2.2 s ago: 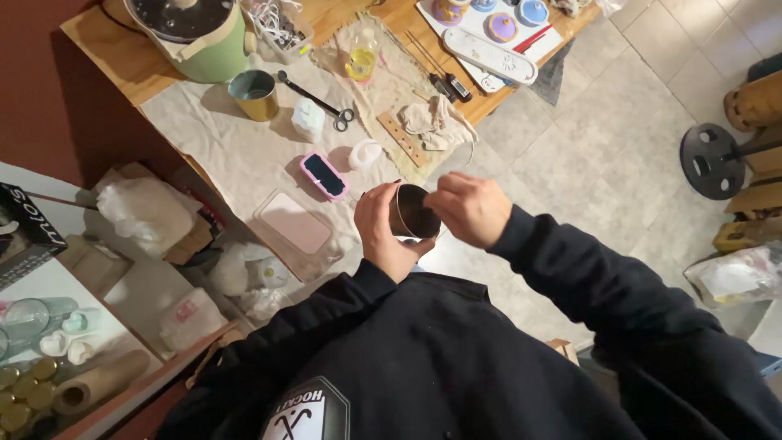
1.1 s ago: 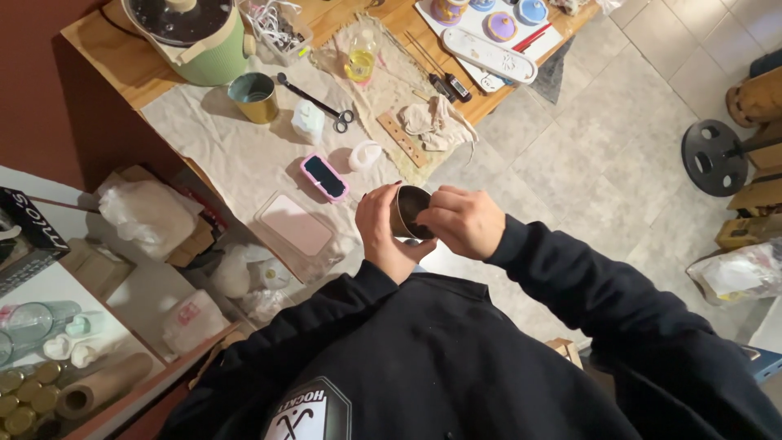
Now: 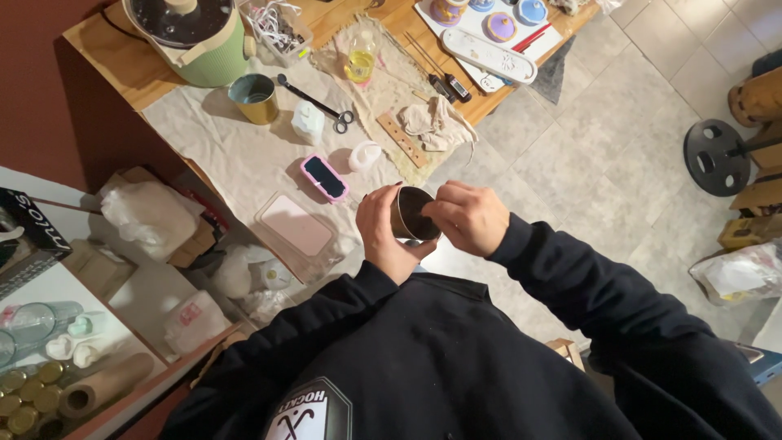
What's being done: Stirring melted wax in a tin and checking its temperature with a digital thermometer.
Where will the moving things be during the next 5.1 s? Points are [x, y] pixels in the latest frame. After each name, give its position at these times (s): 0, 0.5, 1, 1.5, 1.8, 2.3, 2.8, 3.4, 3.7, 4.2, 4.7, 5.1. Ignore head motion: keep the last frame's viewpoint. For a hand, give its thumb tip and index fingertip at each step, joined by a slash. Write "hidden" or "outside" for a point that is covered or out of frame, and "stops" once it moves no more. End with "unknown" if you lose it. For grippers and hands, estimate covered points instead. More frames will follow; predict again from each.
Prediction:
right hand: [435, 218]/[427, 212] [438, 216]/[429, 212] [436, 216]/[430, 210] [436, 214]/[428, 208] [426, 232]/[421, 226] [415, 221]/[409, 215] [421, 227]/[416, 220] [429, 214]/[422, 207] [430, 218]/[419, 211] [431, 221]/[421, 215] [420, 217]/[411, 211] [422, 210]/[416, 201]

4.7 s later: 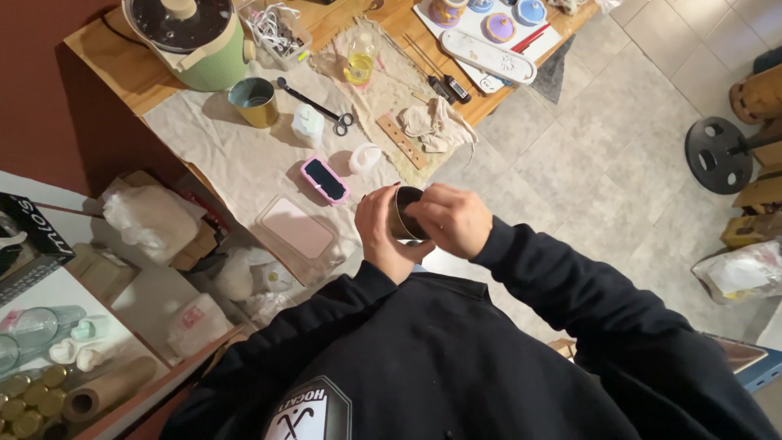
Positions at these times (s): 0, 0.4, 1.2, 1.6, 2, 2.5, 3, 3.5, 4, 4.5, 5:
metal wax tin: [406, 214] [408, 213] [409, 213] [403, 212] [406, 214] [414, 209] [425, 191] [432, 183] [432, 185] [434, 192] [438, 195]
left hand: [433, 234]/[397, 186] [432, 238]/[395, 185] [430, 236]/[395, 184] [430, 233]/[395, 186] [435, 234]/[400, 186] [440, 228]/[403, 182] [450, 208]/[407, 170] [457, 192]/[410, 165] [458, 197]/[413, 165] [458, 212]/[418, 168] [460, 214]/[421, 170]
right hand: [420, 218]/[411, 211] [423, 211]/[416, 202] [431, 217]/[426, 213] [416, 230]/[410, 223] [420, 223]/[412, 215] [436, 222]/[425, 216] [453, 193]/[445, 187] [451, 170]/[442, 166] [445, 187]/[439, 183] [458, 199]/[450, 196] [458, 189]/[450, 184]

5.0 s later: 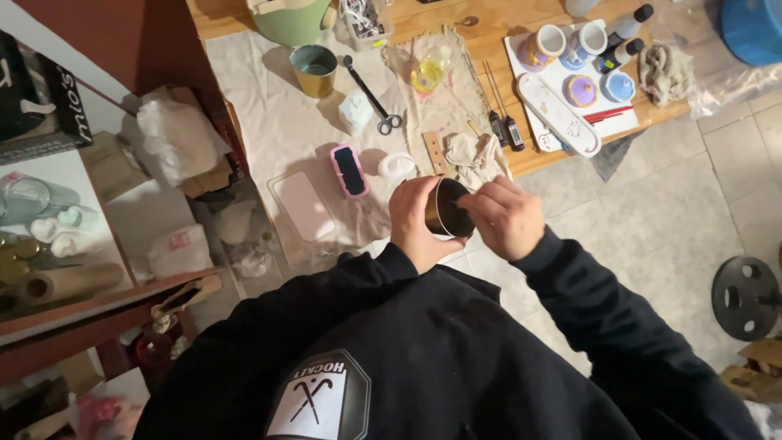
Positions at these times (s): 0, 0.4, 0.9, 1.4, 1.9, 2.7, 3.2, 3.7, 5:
metal wax tin: [448, 208] [446, 207] [449, 200] [451, 199] [454, 202] [456, 206] [458, 206] [451, 199] [442, 193]
wooden stirring stick: hidden hidden hidden hidden hidden hidden [470, 193] [445, 183] [438, 175]
black digital probe thermometer: [513, 132] [513, 132] [513, 132] [513, 132] [513, 132] [513, 132] [513, 132] [520, 112] [676, 119]
left hand: [463, 234]/[441, 177] [465, 235]/[441, 178] [467, 223]/[438, 169] [471, 225]/[442, 171] [470, 225]/[445, 172] [471, 234]/[448, 176] [472, 227]/[446, 174] [465, 217]/[435, 166] [453, 218]/[432, 156]
right hand: [470, 209]/[463, 201] [467, 213]/[459, 205] [476, 210]/[470, 205] [476, 210]/[467, 204] [484, 210]/[479, 205] [475, 221]/[471, 213] [512, 147]/[508, 145] [481, 140]/[489, 136] [615, 160]/[612, 146]

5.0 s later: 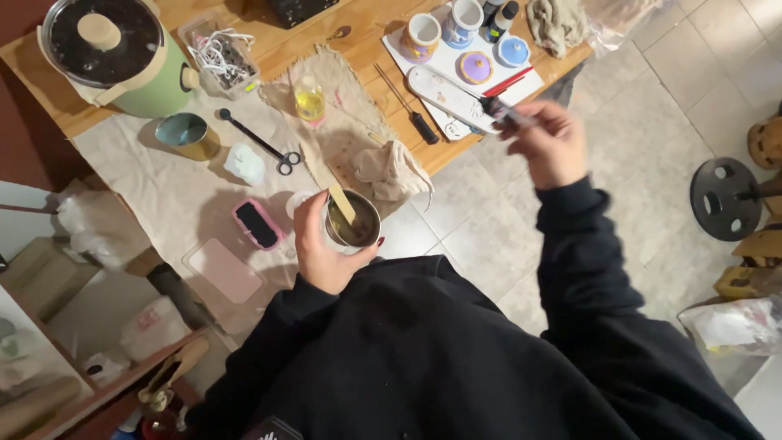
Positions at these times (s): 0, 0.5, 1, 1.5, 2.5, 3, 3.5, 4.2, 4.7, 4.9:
metal wax tin: [352, 220] [345, 230] [343, 232] [348, 231] [381, 239] [380, 238] [381, 240] [382, 248] stops
wooden stirring stick: [342, 204] [336, 215] [334, 217] [338, 216] [379, 222] [378, 220] [380, 222] [380, 227] [384, 229] [385, 233]
black digital probe thermometer: [505, 114] [397, 113] [374, 102] [362, 121] stops
black digital probe thermometer: [423, 127] [423, 127] [423, 127] [428, 129] [409, 196] [398, 178] [371, 178] [348, 167] [363, 169] [362, 172]
left hand: [374, 238]/[326, 190] [367, 247]/[320, 203] [365, 247]/[317, 205] [369, 247]/[321, 204] [402, 261]/[371, 205] [398, 264]/[367, 204] [399, 265]/[369, 205] [396, 274]/[366, 197] [397, 277]/[376, 203] [398, 280]/[377, 197]
right hand: [522, 127]/[515, 114] [398, 133]/[402, 128] [388, 126]/[391, 120] [433, 145]/[437, 137] [414, 176]/[396, 140] [400, 189]/[372, 135] [369, 192]/[346, 145] [356, 184]/[341, 132] [369, 177]/[354, 151] [371, 181]/[355, 158]

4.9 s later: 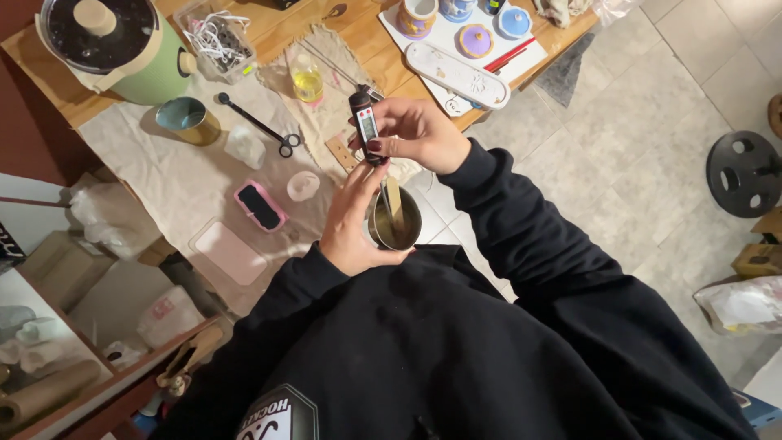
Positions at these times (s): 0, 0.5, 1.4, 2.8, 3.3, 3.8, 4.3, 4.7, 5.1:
metal wax tin: [393, 219] [393, 218] [386, 205] [387, 218] [389, 228] [394, 228] [394, 226] [394, 222] [391, 215]
wooden stirring stick: [393, 198] [393, 196] [387, 193] [393, 224] [387, 215] [389, 201] [392, 195] [392, 191] [383, 176]
black digital probe thermometer: [367, 126] [378, 121] [455, 178] [449, 178] [455, 163] [444, 137] [461, 188] [472, 214] [473, 233]
left hand: [409, 246]/[384, 160] [408, 246]/[379, 165] [400, 235]/[383, 170] [405, 244]/[381, 184] [405, 254]/[383, 194] [407, 261]/[394, 199] [405, 257]/[392, 189] [402, 253]/[394, 186] [392, 243]/[389, 184]
right hand: [378, 147]/[361, 124] [389, 147]/[368, 120] [442, 194]/[449, 170] [404, 218]/[405, 205] [401, 199]/[407, 190] [400, 177]/[407, 159] [419, 209]/[431, 196] [439, 242]/[442, 213] [436, 238]/[450, 219]

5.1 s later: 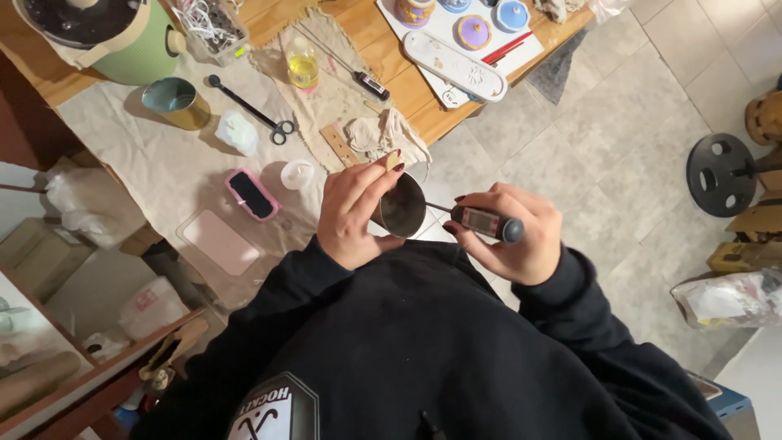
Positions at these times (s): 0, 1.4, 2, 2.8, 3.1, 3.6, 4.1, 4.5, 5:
metal wax tin: [400, 204] [388, 190] [390, 190] [394, 195] [395, 194] [397, 196] [403, 198] [408, 198] [399, 200]
wooden stirring stick: [392, 165] [366, 156] [364, 158] [370, 163] [370, 162] [378, 160] [390, 158] [396, 159] [380, 165]
black digital probe thermometer: [485, 222] [496, 221] [475, 239] [476, 235] [473, 238] [480, 233] [486, 233] [488, 234] [504, 228]
left hand: [399, 233]/[400, 173] [395, 213]/[377, 154] [401, 215]/[374, 159] [405, 217]/[377, 165] [405, 222]/[379, 165] [408, 222]/[382, 168] [417, 223]/[391, 171] [420, 223]/[396, 170] [412, 225]/[384, 173]
right hand: [448, 227]/[463, 208] [459, 225]/[467, 211] [444, 236]/[453, 216] [449, 229]/[456, 211] [443, 232]/[453, 211] [446, 231]/[459, 211] [447, 228]/[461, 210] [448, 229]/[464, 215] [466, 223]/[482, 205]

